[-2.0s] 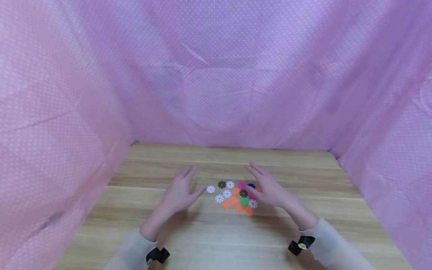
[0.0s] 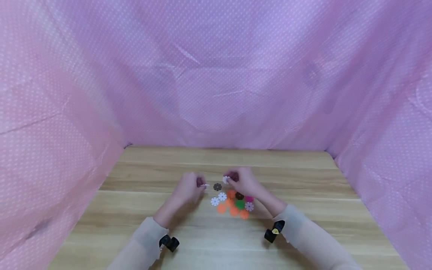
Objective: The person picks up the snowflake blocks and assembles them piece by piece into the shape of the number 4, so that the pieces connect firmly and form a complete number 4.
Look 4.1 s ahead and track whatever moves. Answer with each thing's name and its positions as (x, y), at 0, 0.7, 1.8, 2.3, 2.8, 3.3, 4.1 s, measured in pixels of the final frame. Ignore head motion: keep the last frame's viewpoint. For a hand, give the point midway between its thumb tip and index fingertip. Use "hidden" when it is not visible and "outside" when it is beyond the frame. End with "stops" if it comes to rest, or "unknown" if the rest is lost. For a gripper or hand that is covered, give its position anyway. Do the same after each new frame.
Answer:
white snowflake block: (205, 184) (216, 172) (217, 174) (218, 172) (216, 166) (213, 165) (214, 172)
white snowflake block: (226, 179) (226, 169) (224, 173) (225, 171) (223, 165) (220, 165) (221, 172)
left hand: (203, 190) (216, 175) (217, 175) (218, 174) (215, 169) (211, 167) (213, 175)
right hand: (223, 181) (225, 168) (223, 172) (224, 170) (231, 171) (220, 195) (221, 205)

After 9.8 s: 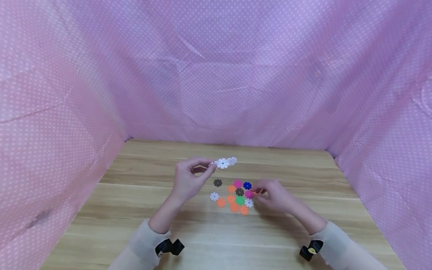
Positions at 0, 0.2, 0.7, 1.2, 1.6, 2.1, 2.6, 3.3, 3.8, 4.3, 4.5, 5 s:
white snowflake block: (249, 202) (249, 202) (249, 202) (248, 205) (250, 205) (252, 195) (253, 176) (247, 165) (245, 165) (243, 166) stops
right hand: (251, 198) (251, 202) (249, 206) (247, 207) (249, 207) (251, 195) (251, 177) (248, 163) (246, 163) (243, 163) (242, 163) (240, 164)

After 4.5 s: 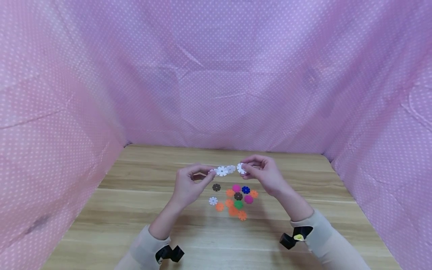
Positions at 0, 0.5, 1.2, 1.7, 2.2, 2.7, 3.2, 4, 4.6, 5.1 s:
right hand: (241, 167) (239, 168) (239, 168) (239, 166) (239, 164) (240, 162) (235, 169) (219, 185) (212, 193) (210, 202)

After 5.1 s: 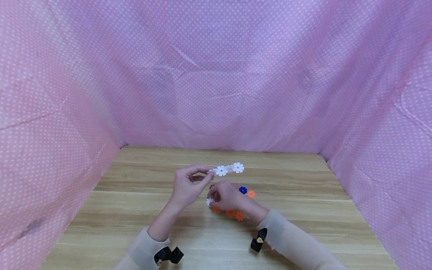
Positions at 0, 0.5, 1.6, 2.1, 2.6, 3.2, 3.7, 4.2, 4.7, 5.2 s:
white snowflake block: (210, 202) (210, 202) (221, 177) (236, 159) (240, 157) (245, 155) (247, 153) (247, 156) (247, 161) (246, 162)
right hand: (207, 203) (206, 205) (220, 179) (235, 161) (238, 158) (244, 155) (246, 154) (247, 157) (245, 162) (245, 163)

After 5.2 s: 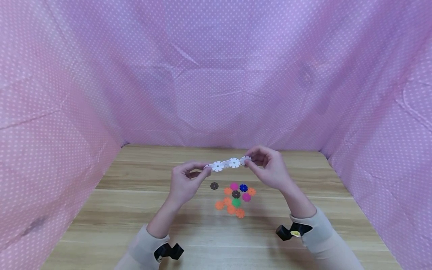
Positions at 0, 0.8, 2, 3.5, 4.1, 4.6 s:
white snowflake block: (210, 167) (211, 166) (208, 166) (202, 164) stops
white snowflake block: (218, 166) (219, 166) (216, 166) (210, 164) stops
white snowflake block: (226, 164) (227, 164) (225, 164) (219, 162) stops
white snowflake block: (234, 163) (235, 163) (233, 162) (228, 161) stops
white snowflake block: (245, 160) (245, 160) (242, 161) (237, 160) stops
left hand: (208, 169) (210, 169) (207, 169) (200, 167) stops
right hand: (244, 161) (243, 162) (241, 162) (242, 166) (244, 170) (243, 182)

